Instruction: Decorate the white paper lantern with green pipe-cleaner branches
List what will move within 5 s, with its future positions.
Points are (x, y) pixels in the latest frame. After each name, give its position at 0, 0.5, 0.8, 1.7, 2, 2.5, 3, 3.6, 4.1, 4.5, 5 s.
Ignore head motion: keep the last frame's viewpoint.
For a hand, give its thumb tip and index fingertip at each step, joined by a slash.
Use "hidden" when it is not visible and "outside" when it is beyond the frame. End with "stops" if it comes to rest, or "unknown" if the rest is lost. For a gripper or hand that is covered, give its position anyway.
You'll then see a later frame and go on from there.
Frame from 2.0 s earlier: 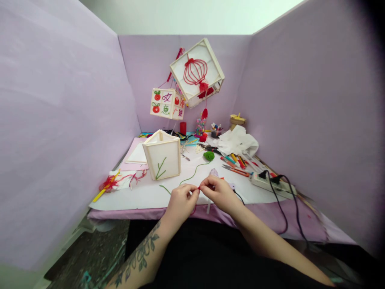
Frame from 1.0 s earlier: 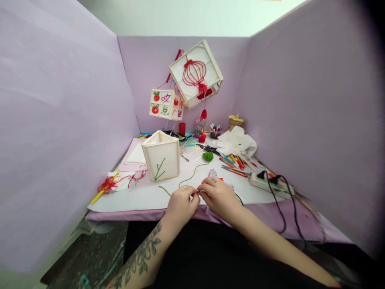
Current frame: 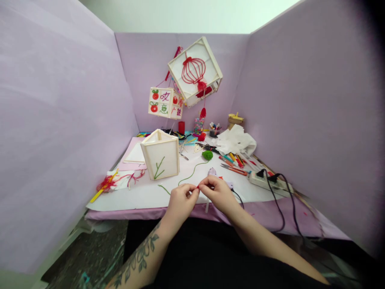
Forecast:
left hand: (197, 190)/(199, 192) (194, 191)/(197, 195) (195, 192)/(197, 196) (196, 189)/(198, 191) (196, 189)/(198, 191) (194, 190)/(196, 193) (195, 192)/(197, 193) (198, 189)/(198, 190) (196, 190)/(197, 193) (197, 190)/(197, 193) (191, 184)/(192, 188)

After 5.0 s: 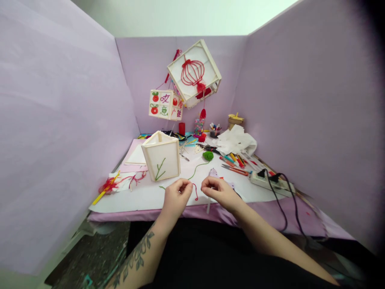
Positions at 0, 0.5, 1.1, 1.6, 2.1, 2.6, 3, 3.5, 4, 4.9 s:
red yarn strand: (196, 189) (196, 191) (215, 162) stops
lilac hot glue gun: (215, 174) (215, 174) (215, 174) (213, 172) (218, 171) (222, 175) (222, 175) (222, 175) (222, 175) (222, 180)
green yarn strand with ball: (192, 176) (192, 176) (192, 176) (192, 176) (192, 176) (180, 185) (180, 184) (180, 184) (180, 185) (191, 177)
left hand: (192, 185)/(193, 189) (182, 186)/(183, 190) (150, 176)/(146, 170) (152, 173)/(151, 171) (155, 171)/(153, 169) (157, 187)/(159, 184) (151, 184)/(152, 186) (126, 183)/(130, 182) (146, 195)/(147, 194) (187, 194)/(188, 187)
right hand: (202, 190)/(200, 191) (206, 195)/(210, 205) (223, 166)/(224, 164) (215, 178)/(214, 176) (212, 174)/(209, 174) (217, 178)/(214, 178) (216, 179)/(213, 178) (216, 179)/(213, 178) (215, 179)/(213, 178) (213, 189)/(201, 185)

